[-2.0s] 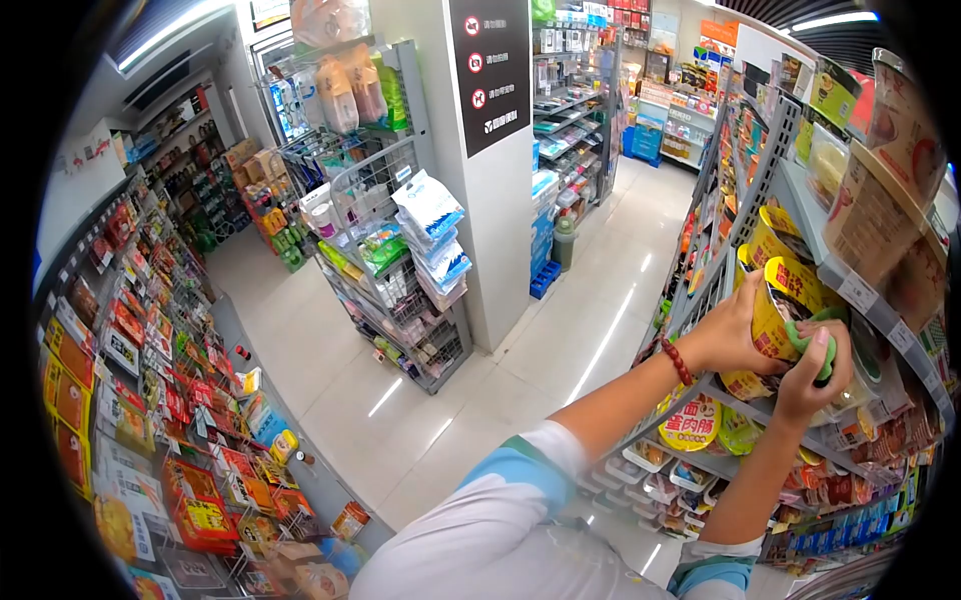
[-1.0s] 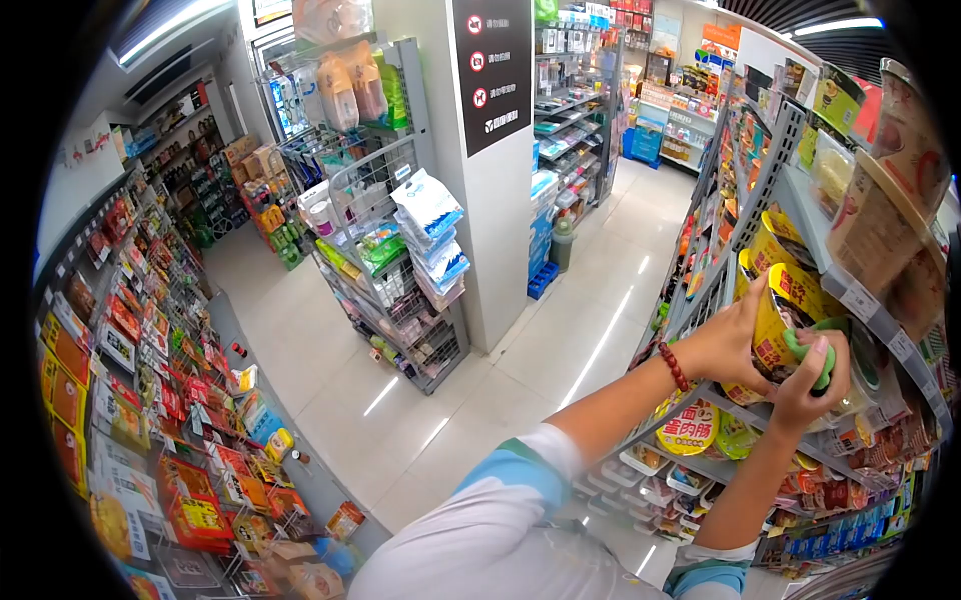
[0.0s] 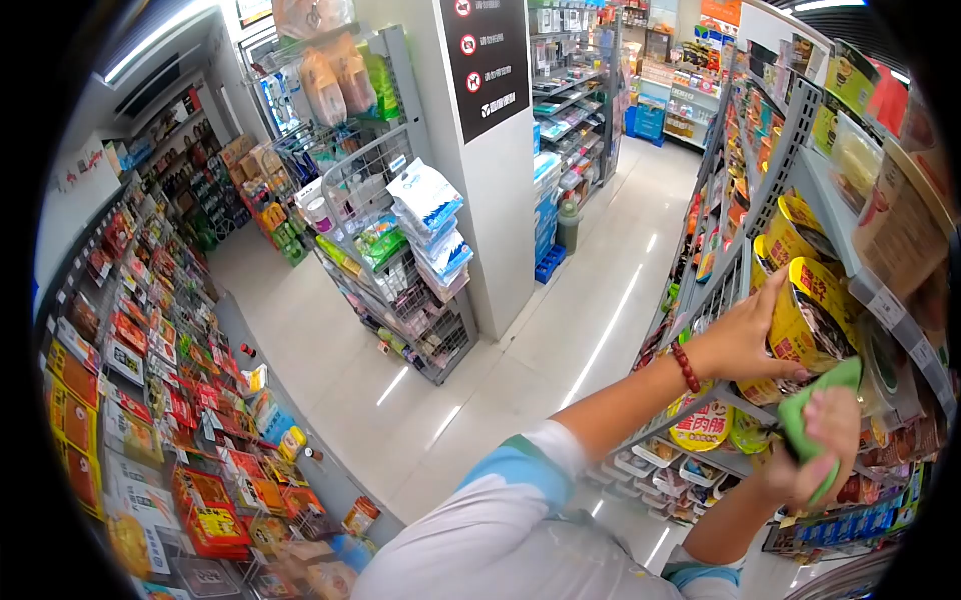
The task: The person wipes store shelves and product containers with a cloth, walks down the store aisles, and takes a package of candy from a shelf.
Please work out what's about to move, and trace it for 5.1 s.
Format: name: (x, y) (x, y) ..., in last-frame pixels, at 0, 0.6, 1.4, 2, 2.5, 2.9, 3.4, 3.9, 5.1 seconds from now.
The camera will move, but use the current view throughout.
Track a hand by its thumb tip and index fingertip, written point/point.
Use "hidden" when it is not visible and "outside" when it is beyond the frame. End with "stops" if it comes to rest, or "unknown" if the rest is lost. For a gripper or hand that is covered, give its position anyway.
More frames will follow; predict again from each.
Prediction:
green cloth with black trim: (812, 417) (659, 542) outside (491, 586) (488, 586) (489, 595) (502, 597) (457, 594) (416, 585)
left hand: (795, 376)/(779, 262) (647, 529)/(654, 505) outside/(503, 594) (467, 599)/(457, 577) outside/(480, 582) outside/(484, 584) (481, 599)/(488, 588) (445, 597)/(445, 585) (395, 584)/(387, 574)
right hand: (822, 451)/(814, 425) (681, 525)/(661, 530) outside/(537, 594) (513, 586)/(511, 575) outside/(487, 585) (493, 599)/(497, 591) (515, 587)/(516, 583) (466, 584)/(471, 578) (438, 584)/(447, 575)

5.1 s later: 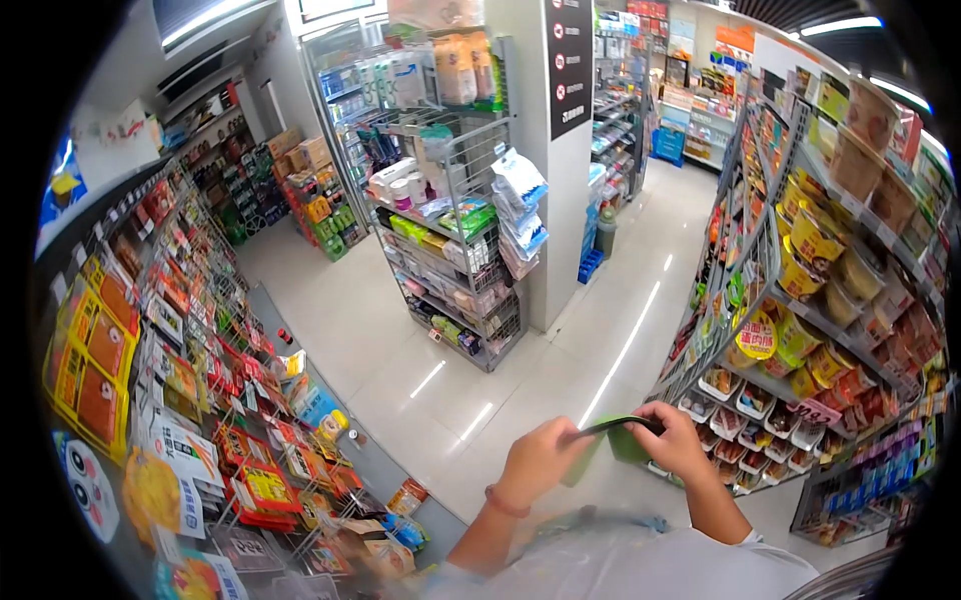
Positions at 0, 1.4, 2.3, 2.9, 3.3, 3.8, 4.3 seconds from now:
green cloth with black trim: (608, 439) (643, 438) (575, 441) (575, 446) (587, 440) (641, 438) (668, 445)
left hand: (588, 444)/(574, 440) (593, 433)/(607, 422) (517, 402)/(513, 405) (510, 417)/(511, 422) (527, 417)/(529, 422) (610, 409)/(617, 417) (638, 411)/(642, 416)
right hand: (631, 427)/(636, 419) (686, 456)/(683, 448) (646, 462)/(635, 450) (654, 431)/(656, 446) (663, 431)/(660, 439) (669, 414)/(658, 410) (704, 424)/(689, 426)

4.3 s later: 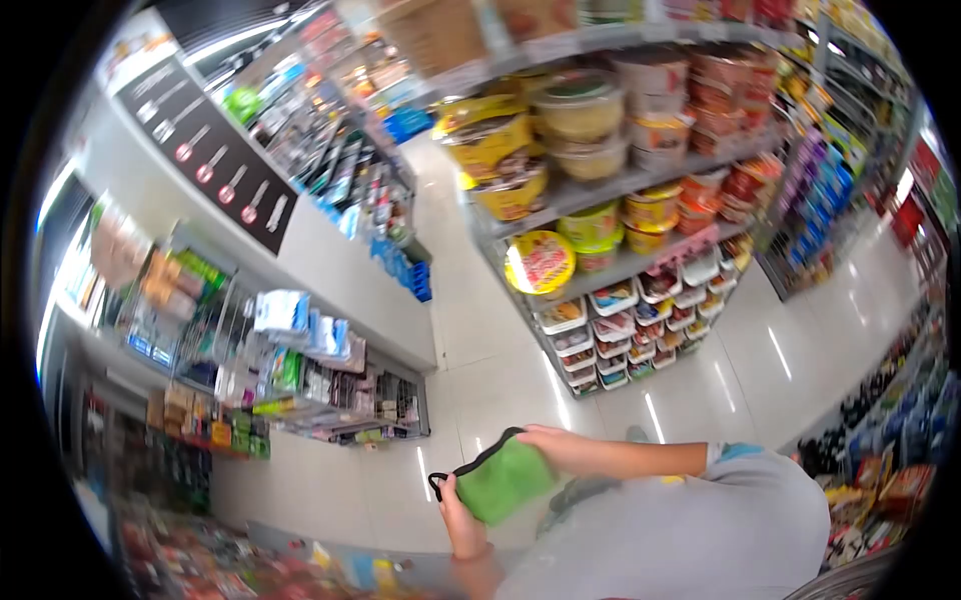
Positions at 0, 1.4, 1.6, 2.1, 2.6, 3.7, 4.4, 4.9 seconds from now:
green cloth with black trim: (502, 478) (664, 119) (526, 124) (459, 116) (442, 107) (436, 110) stops
left hand: (446, 478)/(458, 473) (521, 173)/(432, 148) (508, 166)/(441, 143) (494, 169)/(444, 152) stops
right hand: (519, 435)/(510, 444) (615, 161)/(645, 133) (533, 149)/(538, 110) (465, 115)/(483, 104) (437, 112)/(461, 94) (428, 115)/(455, 89) (425, 121)/(442, 80) (422, 121)/(445, 83)

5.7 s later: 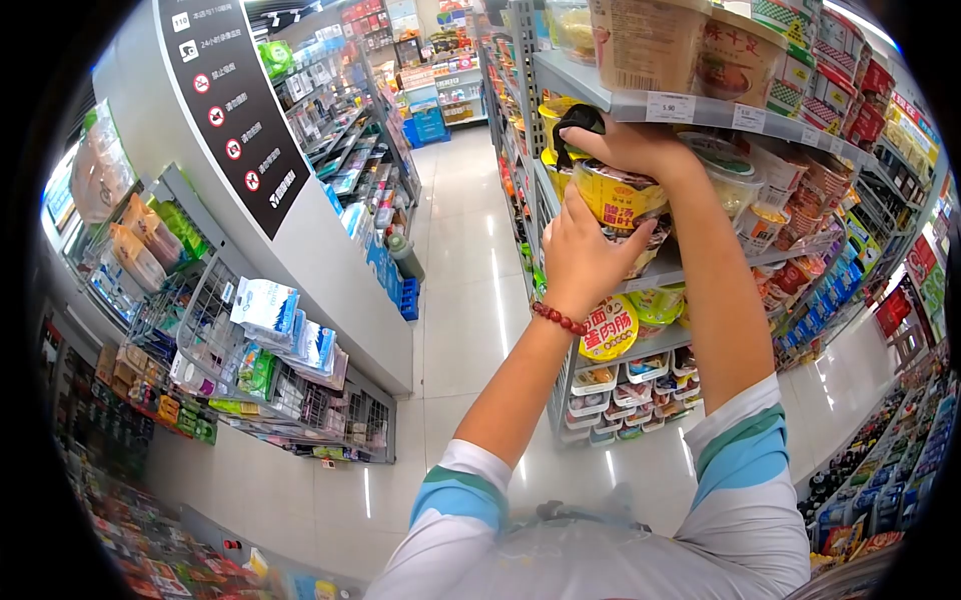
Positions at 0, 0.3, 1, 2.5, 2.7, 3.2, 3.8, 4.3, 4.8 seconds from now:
green cloth with black trim: (583, 127) (582, 127) (581, 127) (587, 150) (589, 151) stops
left hand: (648, 228)/(575, 184) (648, 229)/(573, 182) (646, 227)/(576, 184) (659, 224)/(607, 191) (653, 223)/(605, 183) (652, 226)/(600, 184) stops
right hand: (568, 136)/(599, 109) (567, 135)/(596, 104) (568, 136)/(591, 97) (591, 165)/(604, 133) (588, 162)/(606, 135) (593, 164)/(611, 141) (594, 165)/(607, 135) (591, 164)/(610, 138) (592, 166)/(612, 143)

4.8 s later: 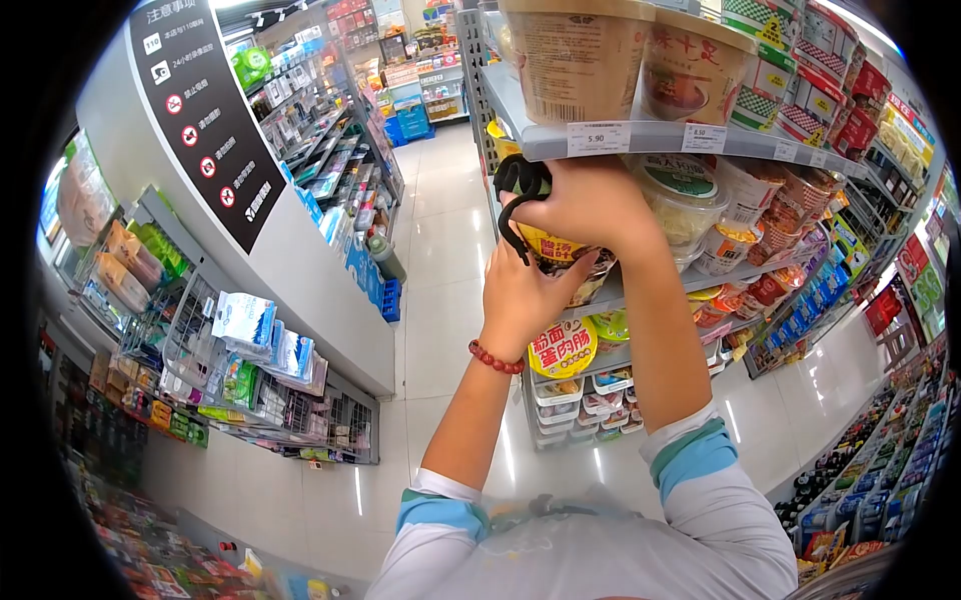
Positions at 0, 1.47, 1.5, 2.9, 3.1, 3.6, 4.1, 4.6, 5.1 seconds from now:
green cloth with black trim: (522, 181) (517, 181) (517, 180) (537, 163) (533, 151) (504, 166) (521, 138) (508, 152) (608, 396)
yellow instant noodle cup: (559, 243) (558, 239) (557, 239) (555, 217) (557, 214) (551, 221) (559, 214) (561, 221) (560, 208)
left hand: (595, 260)/(529, 215) (593, 258)/(527, 207) (590, 259)/(526, 210) (580, 261)/(496, 211) (579, 262)/(494, 214) (581, 263)/(494, 211) (579, 261)/(494, 213) (584, 252)/(528, 214) (591, 256)/(517, 210)
right hand: (515, 205)/(545, 173) (511, 206)/(534, 164) (510, 204)/(534, 163) (544, 174)/(560, 151) (536, 161)/(554, 143) (517, 180)/(518, 134) (535, 155)/(553, 135) (522, 160)/(546, 147) (589, 387)/(586, 365)

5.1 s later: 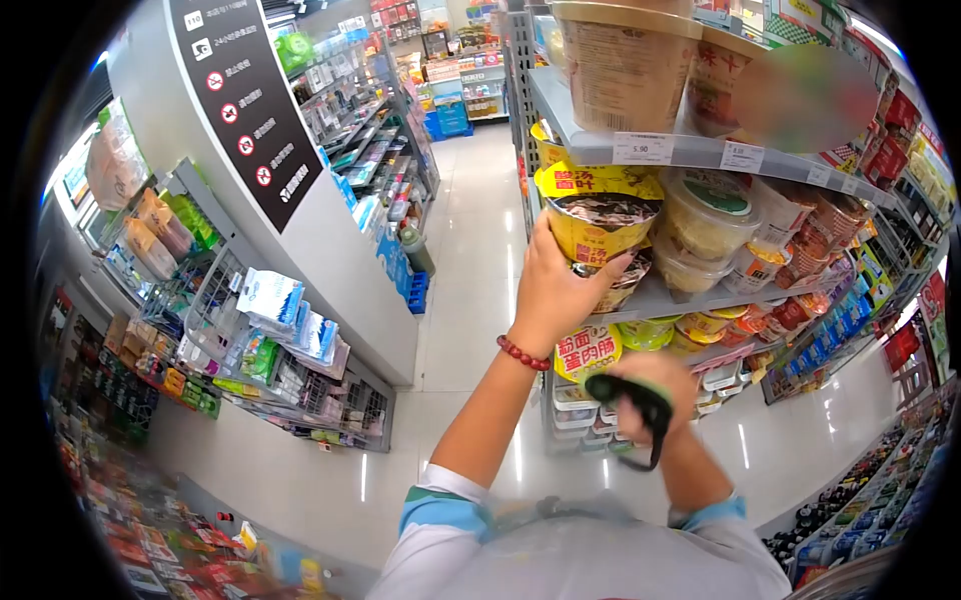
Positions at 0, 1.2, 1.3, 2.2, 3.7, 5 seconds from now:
green cloth with black trim: (631, 402) (616, 482) (606, 496) (745, 559) (877, 433) (914, 409)
left hand: (627, 264)/(558, 213) (606, 445)/(613, 408) (605, 478)/(617, 452) (741, 577)/(744, 565) (878, 423)/(875, 426) (853, 334)/(847, 353)
right hand: (614, 391)/(613, 369) (629, 478)/(626, 466) (621, 492)/(617, 481) (736, 563)/(732, 559) (879, 440)/(880, 436) (915, 410)/(915, 408)

